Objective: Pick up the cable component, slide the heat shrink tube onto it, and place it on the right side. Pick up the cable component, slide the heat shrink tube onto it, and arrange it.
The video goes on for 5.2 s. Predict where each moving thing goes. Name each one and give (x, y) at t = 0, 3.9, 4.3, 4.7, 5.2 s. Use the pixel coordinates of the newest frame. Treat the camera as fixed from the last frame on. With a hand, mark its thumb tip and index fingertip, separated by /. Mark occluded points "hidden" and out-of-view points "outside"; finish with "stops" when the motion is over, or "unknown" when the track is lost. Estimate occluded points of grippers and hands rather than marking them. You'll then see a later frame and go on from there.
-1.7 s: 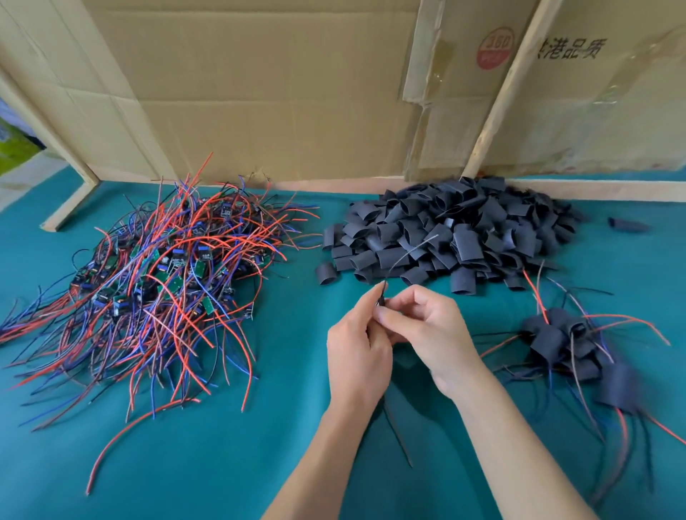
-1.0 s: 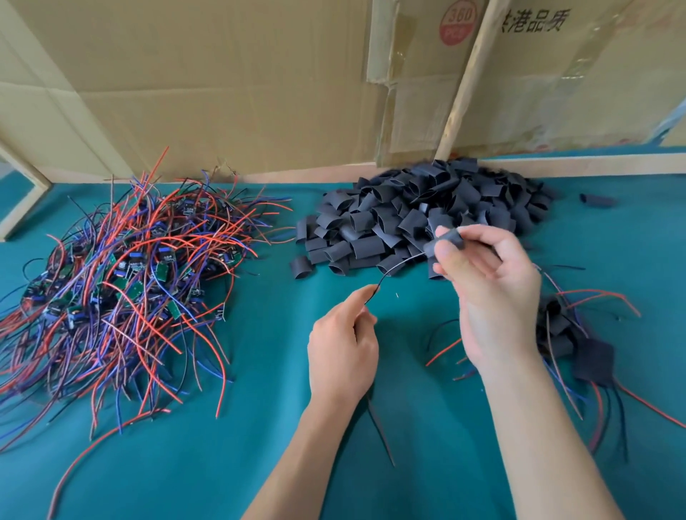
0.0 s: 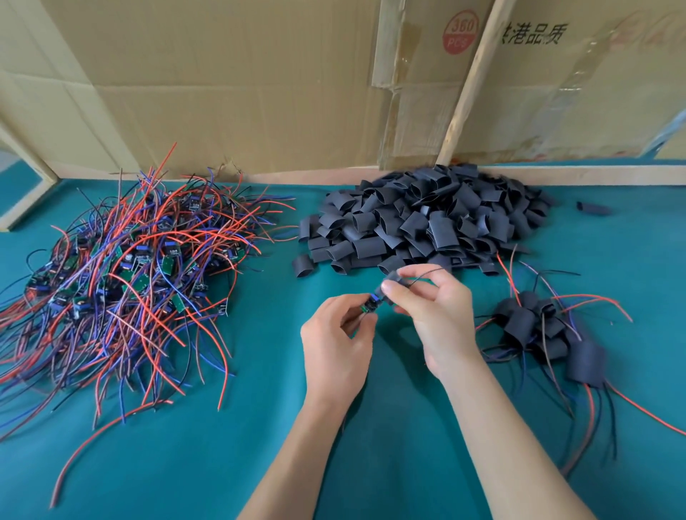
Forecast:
small circuit board with wires: hidden hidden (227, 258) (239, 238) (276, 178)
right hand: (388, 286)/(399, 277) (228, 289)/(219, 243) (220, 275)/(225, 240) (242, 249)/(239, 223) (303, 115)/(291, 80)

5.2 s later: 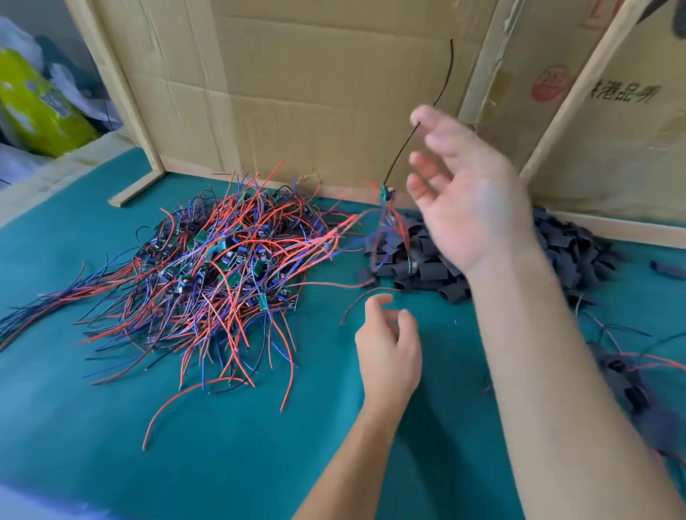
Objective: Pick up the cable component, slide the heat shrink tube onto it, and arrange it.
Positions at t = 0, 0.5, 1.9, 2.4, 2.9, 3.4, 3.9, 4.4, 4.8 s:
small circuit board with wires: (386, 196) (418, 312) (399, 332) (405, 327) (414, 329) (422, 329) (439, 330) (435, 329) (436, 335)
black heat shrink tube: hidden hidden (426, 335) (430, 324) (531, 274) (454, 315) (458, 314) (444, 324) (439, 333)
left hand: (403, 314)/(397, 299) (394, 300)/(420, 320) (408, 319)/(407, 332) (408, 316)/(414, 325) (426, 322)/(429, 329) (439, 325)/(437, 333) (428, 337)/(438, 334) (425, 335)/(435, 333) (439, 334)/(438, 331)
right hand: (425, 146)/(421, 116) (458, 259)/(444, 245) (412, 360)/(414, 322) (430, 333)/(435, 315) (523, 274)/(553, 266) (450, 318)/(462, 305) (455, 315)/(466, 306) (442, 314)/(455, 323) (441, 312)/(453, 328)

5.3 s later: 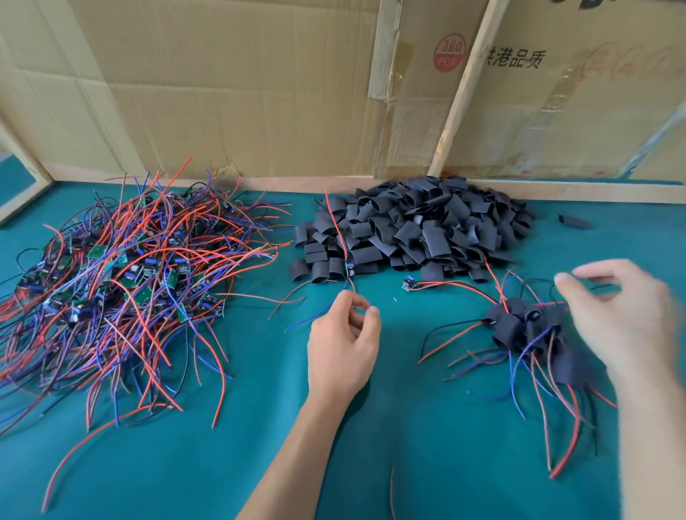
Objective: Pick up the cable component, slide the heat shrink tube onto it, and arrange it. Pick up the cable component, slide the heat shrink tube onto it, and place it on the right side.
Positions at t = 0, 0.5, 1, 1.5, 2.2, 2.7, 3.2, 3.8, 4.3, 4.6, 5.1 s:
small circuit board with wires: (409, 284) (400, 279) (360, 280) (354, 307) (353, 313) (352, 320) (352, 321) (352, 322) (352, 322) (352, 318) (357, 310)
black heat shrink tube: (436, 241) (436, 241) (436, 241) (436, 241) (447, 232) (454, 227) (408, 216) (419, 215) (404, 234) (383, 288) (395, 281)
left hand: (374, 311)/(373, 317) (362, 315)/(366, 311) (346, 291)/(360, 308) (355, 308)/(357, 308) (371, 307)/(364, 311) (372, 299)/(361, 331) (375, 300)/(359, 333) (376, 301)/(351, 337) (375, 301)/(350, 336) (367, 309)/(366, 325) (360, 320)/(360, 302)
right hand: (558, 276)/(573, 284) (412, 282)/(407, 283) (367, 289)/(368, 301) (421, 266)/(411, 274) (426, 247)/(437, 242) (446, 230)/(463, 214) (401, 229)/(414, 203) (419, 220)/(432, 193) (401, 243)/(411, 210) (384, 289)/(387, 267) (392, 284)/(399, 269)

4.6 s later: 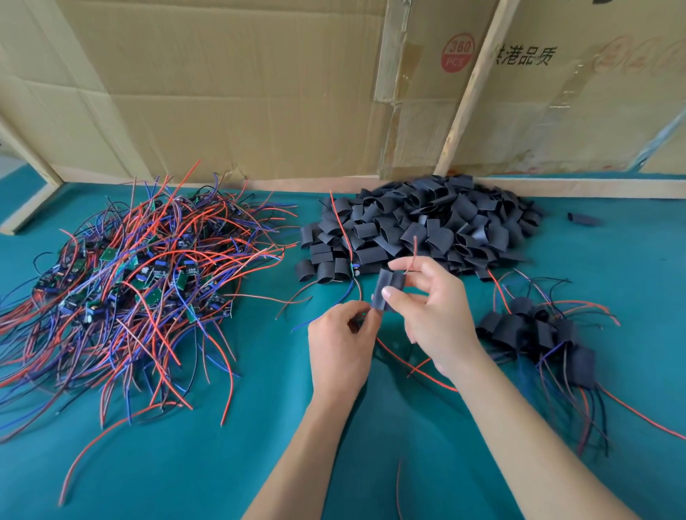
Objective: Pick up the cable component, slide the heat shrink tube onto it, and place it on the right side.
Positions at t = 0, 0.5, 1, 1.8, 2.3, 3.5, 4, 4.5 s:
small circuit board with wires: (358, 319) (363, 311) (371, 313) (377, 297) (523, 316) hidden hidden hidden
black heat shrink tube: (388, 289) (401, 283) (380, 296) (379, 295) (523, 316) hidden hidden hidden
small circuit board with wires: (356, 269) (356, 269) (356, 269) (356, 269) (356, 269) (382, 306) (356, 313) (352, 323)
left hand: (373, 310)/(372, 327) (366, 321)/(366, 303) (375, 325)/(365, 299) (373, 312)/(370, 304) (349, 317)/(354, 303) (373, 299)/(380, 332) (364, 315)/(374, 312) (363, 314)/(375, 316)
right hand: (390, 290)/(392, 268) (398, 285)/(405, 271) (375, 295)/(388, 280) (374, 292)/(388, 285) (541, 248)/(538, 257) (390, 304)/(406, 318) (427, 285)/(439, 277) (449, 284)/(450, 279)

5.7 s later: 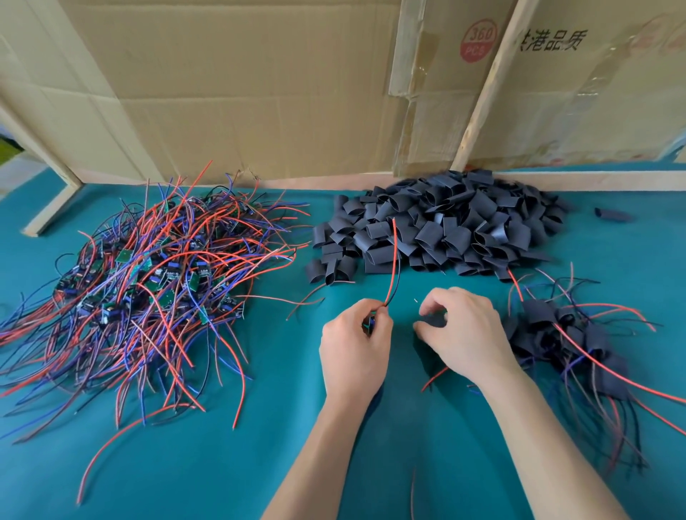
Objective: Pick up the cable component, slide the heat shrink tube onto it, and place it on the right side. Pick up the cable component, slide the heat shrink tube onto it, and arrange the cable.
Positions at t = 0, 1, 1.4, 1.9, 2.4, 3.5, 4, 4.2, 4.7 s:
small circuit board with wires: (370, 321) (367, 322) (366, 323) (382, 331) (388, 336) (387, 335) (381, 325) (390, 321) (400, 319)
black heat shrink tube: (433, 319) (398, 313) (402, 308) (491, 266) (508, 261) (490, 265) (415, 305) (408, 310) (414, 303)
left hand: (380, 310)/(390, 311) (379, 315)/(387, 317) (376, 316)/(386, 316) (393, 323)/(403, 323) (400, 331)/(410, 326) (396, 329)/(411, 327) (393, 321)/(397, 319) (399, 324)/(390, 311) (396, 329)/(404, 320)
right hand: (417, 324)/(422, 317) (393, 301)/(410, 309) (393, 319)/(402, 296) (505, 253)/(509, 263) (533, 243)/(538, 248) (507, 241)/(513, 246) (417, 285)/(428, 282) (414, 288)/(418, 290) (420, 281)/(430, 285)

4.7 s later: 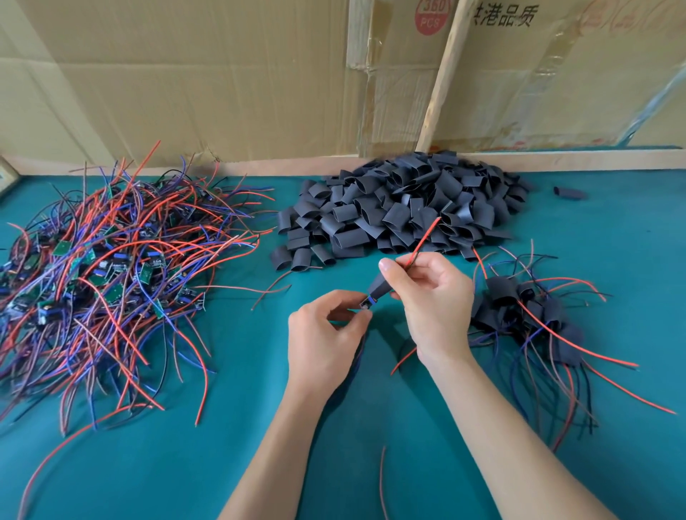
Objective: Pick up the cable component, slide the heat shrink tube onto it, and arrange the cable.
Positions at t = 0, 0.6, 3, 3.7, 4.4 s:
small circuit board with wires: hidden hidden (263, 238) (317, 309) (324, 307)
left hand: (364, 313)/(370, 303) (366, 310)/(366, 303) (326, 291)/(333, 294) (323, 304)/(336, 299) (332, 296)/(344, 293)
right hand: (385, 263)/(396, 266) (391, 268)/(398, 270) (273, 237)/(278, 247) (360, 257)/(349, 248) (364, 219)/(376, 202)

